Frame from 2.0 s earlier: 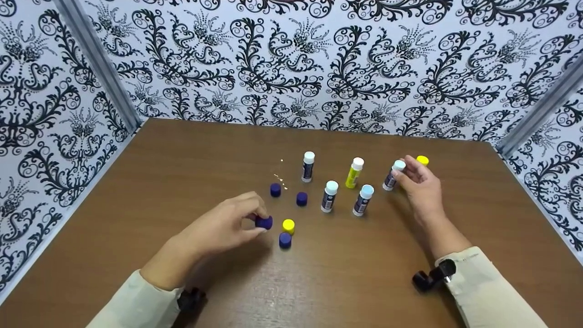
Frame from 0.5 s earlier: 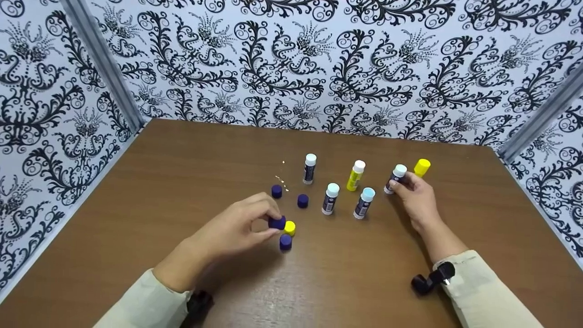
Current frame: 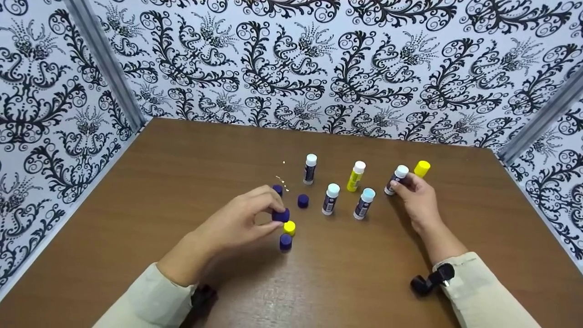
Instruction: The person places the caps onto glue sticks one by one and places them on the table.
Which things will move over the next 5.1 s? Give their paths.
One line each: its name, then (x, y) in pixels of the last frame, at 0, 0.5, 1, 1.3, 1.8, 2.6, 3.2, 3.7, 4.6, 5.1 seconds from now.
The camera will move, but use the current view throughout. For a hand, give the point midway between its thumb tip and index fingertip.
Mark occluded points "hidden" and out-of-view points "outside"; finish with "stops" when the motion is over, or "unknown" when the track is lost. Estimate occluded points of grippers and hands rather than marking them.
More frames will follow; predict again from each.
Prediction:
dark blue cap: (281, 215) (291, 210) (300, 208) (302, 208) (305, 205) (301, 199) (302, 199) (303, 200) (305, 200) (309, 204)
dark blue glue stick: (396, 180) (397, 177) (393, 177) (391, 177) (388, 178) (377, 183) (371, 187) (364, 193) (353, 202) (347, 210)
left hand: (284, 224) (295, 218) (302, 216) (306, 217) (309, 213) (305, 205) (306, 206) (306, 206) (307, 207) (311, 211)
right hand: (396, 180) (397, 177) (394, 176) (391, 177) (387, 178) (376, 185) (369, 189) (362, 196) (352, 206) (345, 214)

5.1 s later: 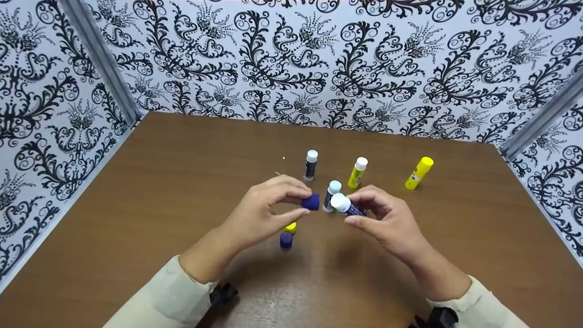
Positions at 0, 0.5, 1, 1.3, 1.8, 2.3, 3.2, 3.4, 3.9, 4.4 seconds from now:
dark blue cap: (311, 202) (313, 204) (316, 209) (317, 210) (318, 214) (319, 217) (322, 221) stops
dark blue glue stick: (350, 209) (348, 210) (344, 214) (344, 216) (345, 218) (347, 221) (347, 224) stops
left hand: (313, 210) (314, 211) (318, 215) (318, 217) (320, 220) (322, 224) (325, 227) stops
right hand: (347, 213) (345, 215) (342, 218) (340, 221) (339, 221) (337, 224) (335, 228) stops

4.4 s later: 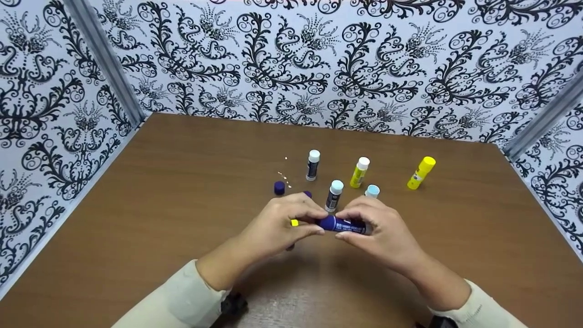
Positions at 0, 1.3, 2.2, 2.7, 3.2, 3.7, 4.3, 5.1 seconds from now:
dark blue cap: (327, 222) (326, 220) (335, 207) (352, 189) (369, 175) (391, 163) (412, 154) (438, 151)
dark blue glue stick: (350, 226) (351, 224) (358, 215) (371, 200) (383, 189) (398, 177) (415, 170) (433, 170)
left hand: (329, 227) (329, 225) (323, 215) (319, 209) (315, 206) (313, 205) (310, 205) (305, 210)
right hand: (338, 229) (339, 227) (345, 216) (360, 200) (374, 187) (394, 176) (413, 168) (436, 162)

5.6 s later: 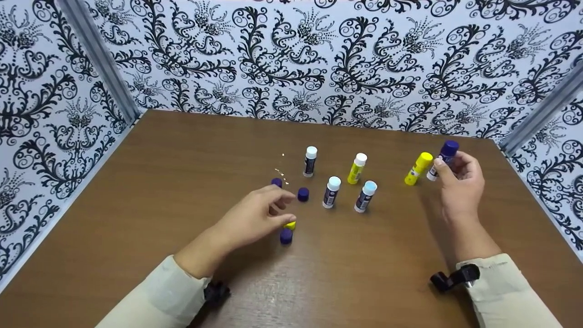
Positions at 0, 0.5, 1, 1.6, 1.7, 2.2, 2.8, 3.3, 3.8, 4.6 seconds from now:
dark blue cap: (449, 149) (451, 154) (448, 159) (438, 162) stops
dark blue glue stick: (439, 166) (439, 170) (435, 172) (428, 175) stops
left hand: (298, 212) (295, 220) (289, 231) (288, 237) stops
right hand: (446, 159) (447, 164) (443, 167) (435, 171) (434, 171) stops

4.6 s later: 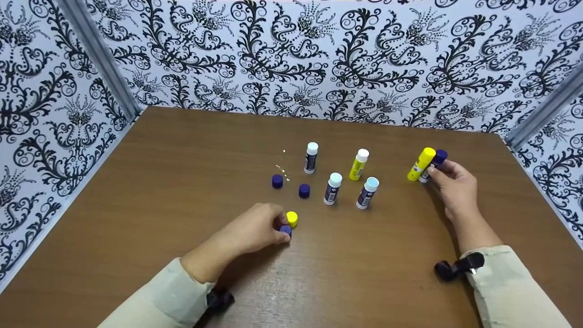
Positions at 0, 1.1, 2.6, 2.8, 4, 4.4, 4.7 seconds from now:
dark blue cap: (285, 231) (284, 232) (285, 225) (286, 223) (289, 215) (291, 212) (293, 210)
left hand: (289, 238) (286, 236) (290, 229) (291, 228) (293, 220) (296, 217) (297, 214)
right hand: (433, 167) (434, 167) (450, 158) (453, 156) (456, 146) (448, 147) (441, 148)

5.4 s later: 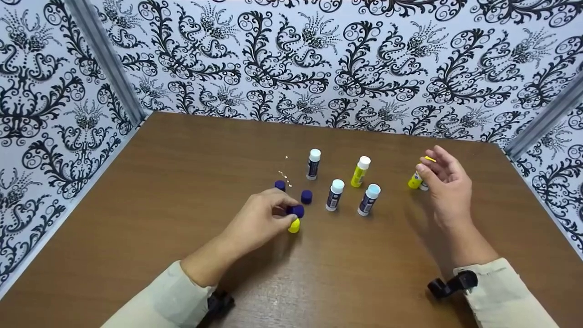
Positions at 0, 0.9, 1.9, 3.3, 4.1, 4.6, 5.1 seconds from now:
dark blue cap: (296, 211) (297, 204) (299, 200) stops
right hand: (428, 158) (406, 165) (382, 183) (366, 202) (367, 203) (372, 198) (374, 197)

